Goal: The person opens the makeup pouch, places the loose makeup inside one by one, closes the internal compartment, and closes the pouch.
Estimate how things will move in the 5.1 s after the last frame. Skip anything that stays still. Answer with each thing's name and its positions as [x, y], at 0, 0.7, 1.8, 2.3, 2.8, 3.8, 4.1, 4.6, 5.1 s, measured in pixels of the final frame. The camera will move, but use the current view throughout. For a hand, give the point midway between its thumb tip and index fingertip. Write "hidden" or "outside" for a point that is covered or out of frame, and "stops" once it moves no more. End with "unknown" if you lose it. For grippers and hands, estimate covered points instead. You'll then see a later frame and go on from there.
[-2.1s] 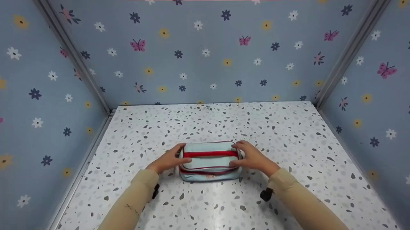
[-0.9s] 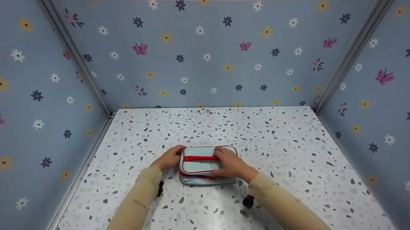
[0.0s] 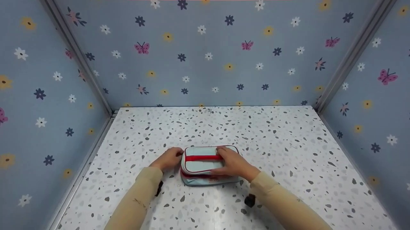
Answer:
right hand: [209, 160] [208, 158] [208, 158] [206, 160] [208, 155] [199, 153] stops

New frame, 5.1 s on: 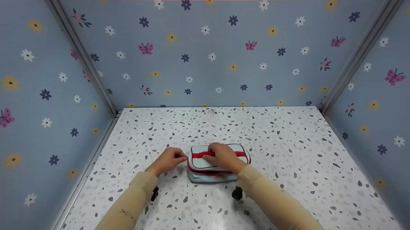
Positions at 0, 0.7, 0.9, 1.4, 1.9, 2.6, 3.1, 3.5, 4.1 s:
left hand: [182, 156] [185, 150] [185, 151] [184, 157] [189, 162] [190, 169] [187, 168] [191, 166] [197, 168]
right hand: [201, 153] [202, 154] [203, 153] [203, 153] [203, 152] [208, 157] [212, 150] stops

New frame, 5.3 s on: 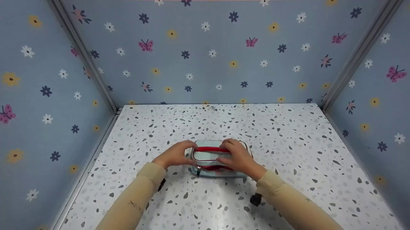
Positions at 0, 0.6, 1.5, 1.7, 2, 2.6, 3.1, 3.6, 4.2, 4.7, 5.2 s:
left hand: [193, 154] [194, 153] [195, 151] [195, 152] [195, 154] [195, 156] [194, 156] [194, 156] [194, 157] [194, 156] [207, 150]
right hand: [214, 151] [207, 163] [196, 165] [198, 166] [201, 166] [209, 167] [217, 167] [228, 166] [238, 166] [240, 166] [236, 167]

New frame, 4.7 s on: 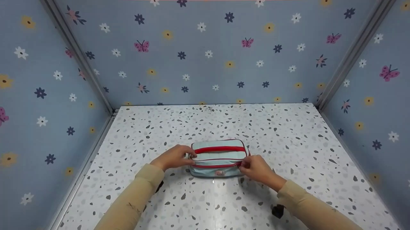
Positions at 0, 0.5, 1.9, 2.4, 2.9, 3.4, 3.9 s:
left hand: [192, 157] [204, 151] [206, 156] stops
right hand: [237, 166] [233, 167] [248, 166] [251, 159] [251, 153] [249, 147] [244, 142]

